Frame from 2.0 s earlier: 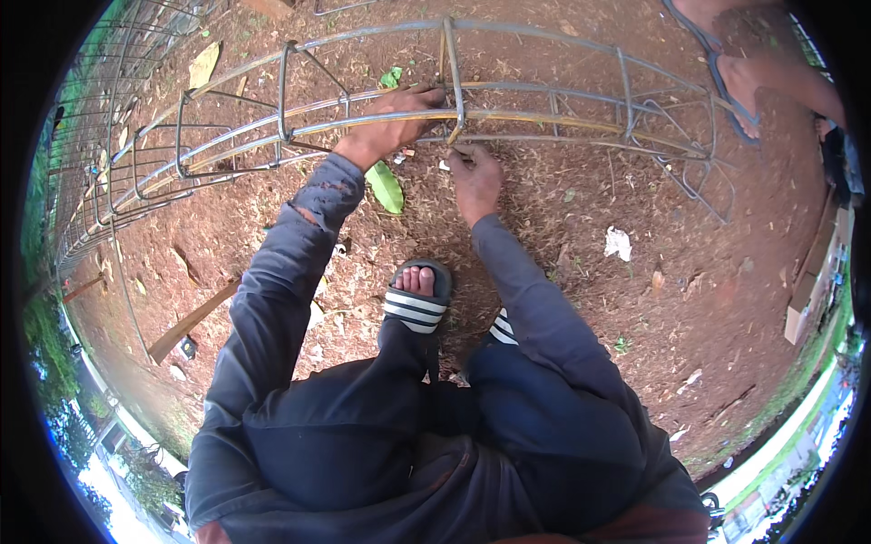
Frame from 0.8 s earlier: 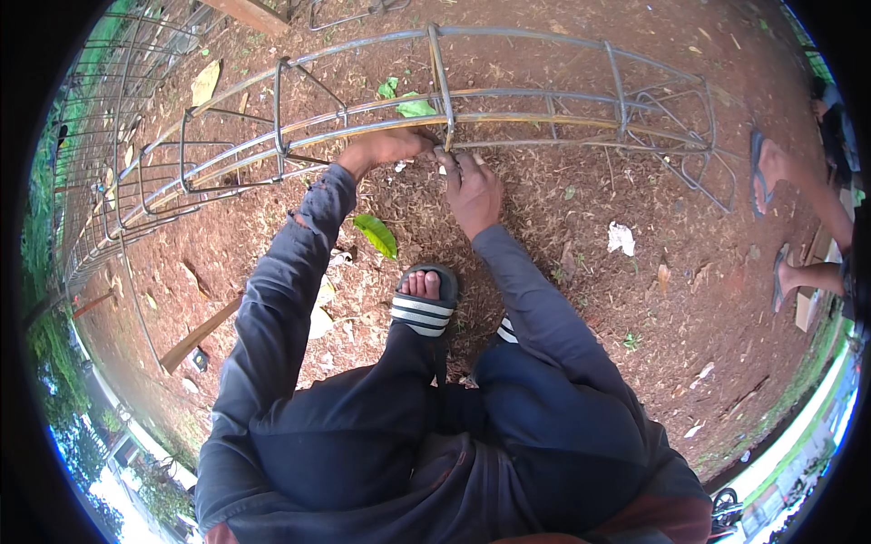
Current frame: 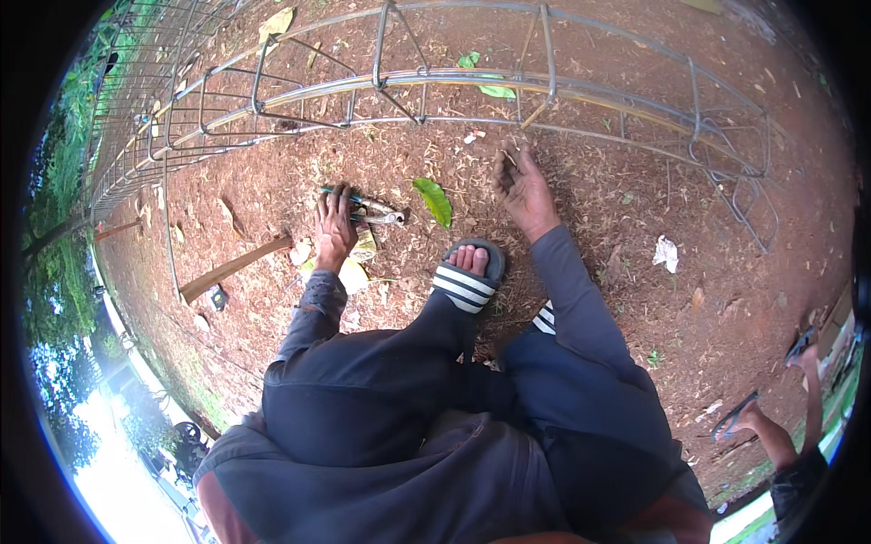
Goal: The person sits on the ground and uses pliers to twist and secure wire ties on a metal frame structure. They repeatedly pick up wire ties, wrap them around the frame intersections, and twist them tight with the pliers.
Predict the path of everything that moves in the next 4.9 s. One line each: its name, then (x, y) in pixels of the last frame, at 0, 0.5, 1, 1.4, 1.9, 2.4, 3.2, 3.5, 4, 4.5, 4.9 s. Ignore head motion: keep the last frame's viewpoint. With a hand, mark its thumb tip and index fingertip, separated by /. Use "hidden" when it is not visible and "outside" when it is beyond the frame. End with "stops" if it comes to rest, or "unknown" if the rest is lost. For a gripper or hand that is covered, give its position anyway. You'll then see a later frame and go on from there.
green-handled pliers: (367, 208) (409, 227) (532, 207) (534, 189) (542, 181) (537, 181) (508, 186) (503, 180) (492, 187) (507, 184) (493, 188)
left hand: (356, 215)/(348, 185) (389, 250)/(395, 238) (511, 249)/(547, 225) (528, 231)/(560, 213) (543, 225)/(566, 211) (547, 223)/(565, 208) (532, 208)/(530, 217) (503, 203)/(492, 199) (503, 237)/(482, 218) (498, 236)/(501, 236) (484, 235)/(478, 238)
right hand: (525, 152)/(502, 148) (452, 237)/(446, 223) (536, 208)/(539, 206) (547, 192)/(548, 192) (551, 189)/(553, 187) (548, 187)/(554, 188) (526, 183)/(518, 191) (518, 178)/(502, 176) (515, 148)/(493, 163) (528, 151)/(492, 159) (528, 161)/(511, 157)

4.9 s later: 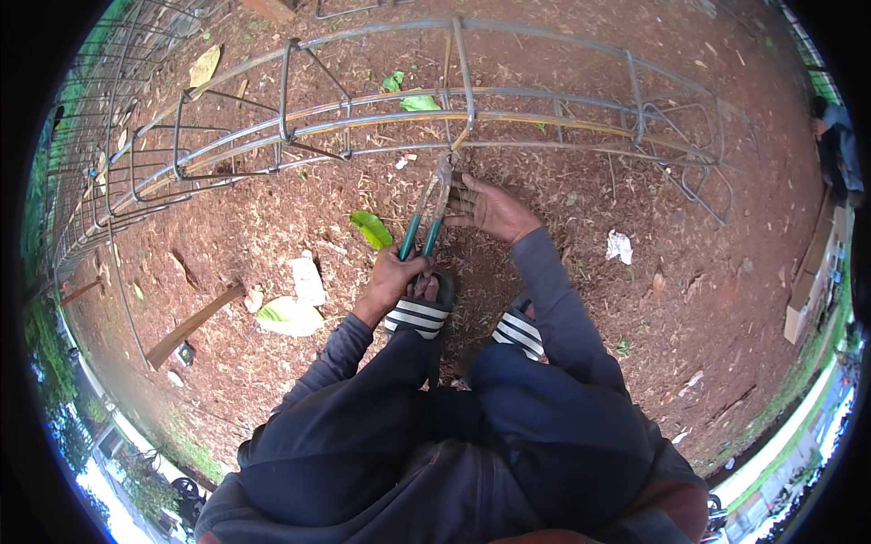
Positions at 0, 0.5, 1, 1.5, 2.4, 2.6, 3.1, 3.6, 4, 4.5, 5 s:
green-handled pliers: (429, 215) (403, 204) (429, 215) (445, 231) (447, 229) (456, 229) (429, 224) (445, 245) (501, 259) (546, 232) (541, 247)
thin metal wire tie: hidden hidden hidden hidden hidden hidden hidden hidden hidden (468, 194) (489, 205)
left hand: (428, 260)/(422, 262) (381, 235)/(374, 233) (439, 274)/(424, 253) (439, 282)/(470, 280) (425, 279)/(434, 279) (447, 274)/(468, 277) (431, 268)/(418, 272) (418, 258)/(410, 261) (442, 184)/(432, 164) (453, 199)/(457, 194) (464, 226)/(468, 199)
right hand: (463, 177)/(446, 175) (441, 209)/(439, 181) (427, 198)/(416, 215) (455, 194)/(457, 223) (442, 207)/(426, 220) (453, 212)/(439, 220) (417, 224)/(411, 216) (441, 237)/(415, 239) (484, 269)/(485, 272) (520, 232)/(534, 209) (524, 200)/(517, 192)

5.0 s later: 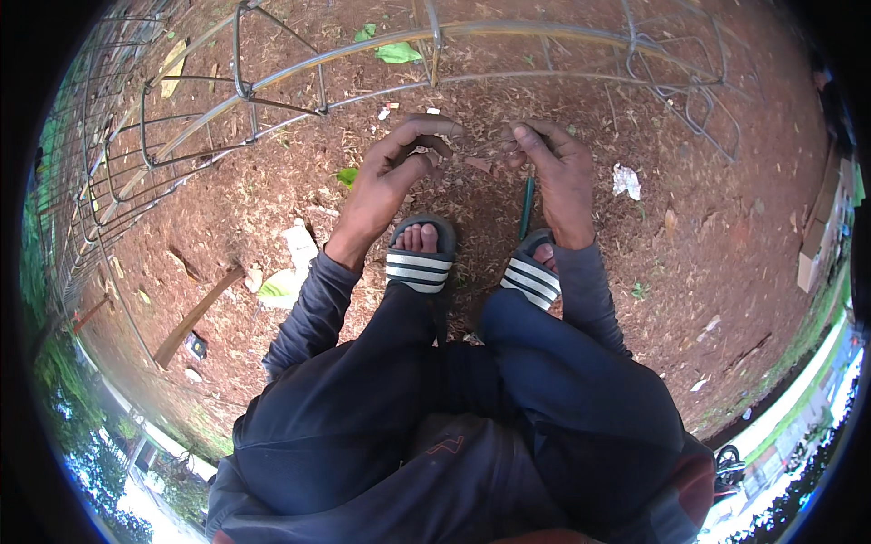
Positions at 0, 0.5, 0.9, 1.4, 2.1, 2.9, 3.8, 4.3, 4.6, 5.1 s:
thin metal wire tie: (479, 140) (488, 153) (501, 151) (512, 154) (549, 171) (534, 203) (600, 194) (590, 139) (600, 140) (556, 144)
left hand: (452, 165)/(454, 136) (469, 174)/(462, 152) (436, 170)/(443, 166) (436, 182)/(440, 160) (496, 202)/(516, 186) (497, 213)/(516, 225) (576, 211)/(579, 210) (577, 139)/(581, 160) (577, 134)/(577, 157) (545, 162)/(547, 149)
right hand: (517, 132)/(509, 126) (518, 142)/(516, 136) (582, 137)/(573, 136) (595, 139)/(594, 138) (597, 144)/(587, 136) (586, 178)/(565, 161) (627, 153)/(624, 146) (611, 131)/(600, 122) (636, 144)/(624, 131) (575, 142)/(562, 139)

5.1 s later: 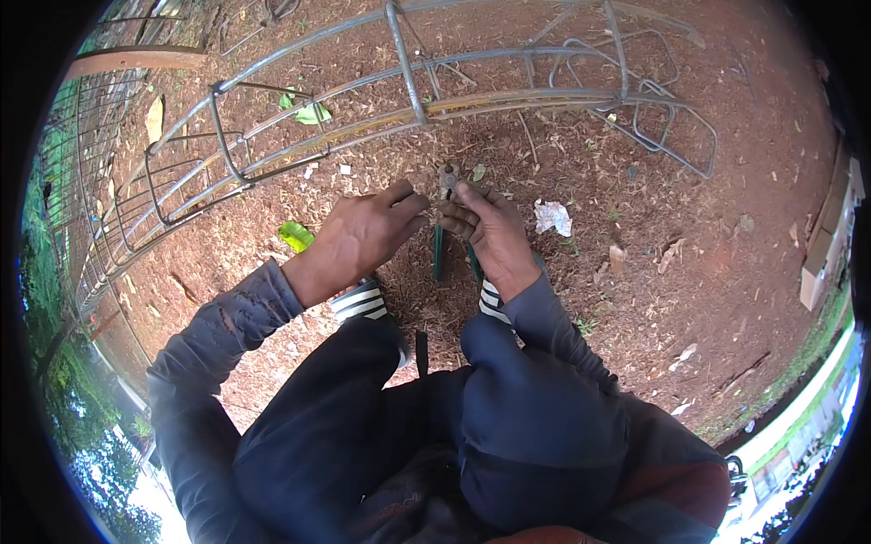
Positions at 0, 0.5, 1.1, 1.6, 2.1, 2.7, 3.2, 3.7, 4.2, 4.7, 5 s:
green-handled pliers: (449, 224) (449, 224) (443, 275) (400, 281) stops
thin metal wire tie: (440, 199) (470, 159) (451, 187) (457, 132) (454, 129) (448, 139) (441, 124) (436, 126) (444, 131) (433, 131) (439, 126)
left hand: (417, 225)/(420, 210) (460, 179)/(472, 177) (443, 184)/(452, 171) (452, 142)/(458, 132) (454, 139)/(462, 131) (441, 154)/(442, 148) (420, 112)/(419, 98) (423, 119)/(420, 100) (435, 136)/(439, 128) (425, 131)/(431, 121) (415, 126)/(412, 119)
right hand: (469, 189)/(459, 185) (477, 139)/(474, 135) (437, 234)/(438, 227) (474, 103)/(478, 92) (455, 103)/(456, 101) (464, 133)/(464, 121) (456, 133)/(453, 126) (448, 136)/(445, 131) (452, 144)/(457, 133) (436, 143)/(454, 133) (455, 128)/(445, 133)

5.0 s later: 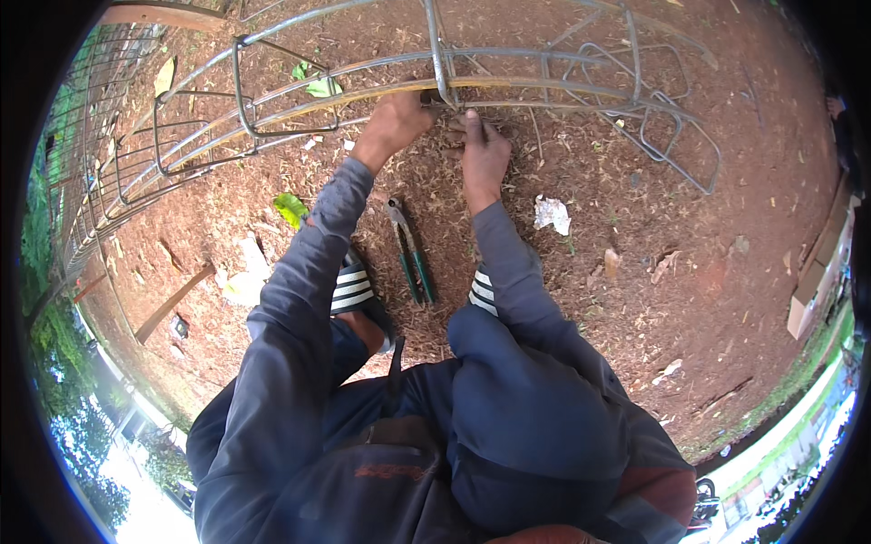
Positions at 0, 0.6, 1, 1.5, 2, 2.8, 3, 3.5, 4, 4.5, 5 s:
green-handled pliers: (410, 249) (407, 244) (428, 239) (481, 182) (481, 175) (493, 161) (494, 164) (486, 170) (468, 184) (460, 176) (459, 178)
left hand: (429, 108)/(427, 102) (422, 257)/(389, 225) (428, 246)/(427, 223) (476, 191)/(479, 166) (487, 186)/(491, 161) (508, 187)/(502, 180) (515, 180)/(511, 174) (498, 192)/(501, 182) (482, 220)/(506, 225) (471, 228)/(503, 207) (473, 217)/(491, 214)
right hand: (469, 116)/(458, 120) (461, 142)/(446, 141) (443, 227)/(442, 217) (496, 168)/(492, 163) (502, 165)/(502, 158) (502, 157)/(507, 148) (502, 157)/(505, 143) (487, 145)/(487, 142) (483, 145)/(464, 157) (481, 144)/(483, 140) (481, 170)/(475, 158)

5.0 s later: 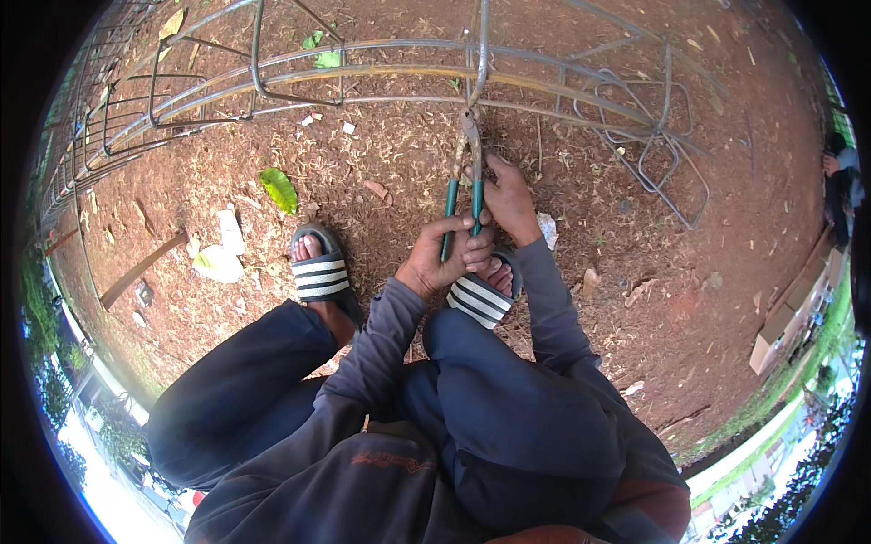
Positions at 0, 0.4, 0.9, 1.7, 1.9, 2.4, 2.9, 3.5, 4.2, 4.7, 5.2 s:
green-handled pliers: (465, 181) (461, 184) (450, 170) (454, 189) (452, 188) (432, 181) (442, 190) (453, 184) (445, 199) (459, 213) (457, 236)
left hand: (466, 220)/(483, 219) (475, 223)/(476, 225) (453, 215)/(435, 209) (461, 240)/(457, 245) (458, 241)/(449, 239) (439, 222)/(406, 222) (460, 250)/(439, 235) (431, 237)/(461, 233) (432, 254)/(414, 232) (434, 277)/(436, 261) (412, 279)/(417, 262)
right hand: (477, 174)/(472, 161) (482, 175)/(479, 156) (428, 157)/(447, 153) (490, 163)/(443, 135) (493, 173)/(456, 153) (456, 204)/(501, 160) (429, 174)/(467, 135) (463, 173)/(434, 126) (486, 193)/(474, 189) (499, 181)/(489, 177) (535, 214)/(530, 212)

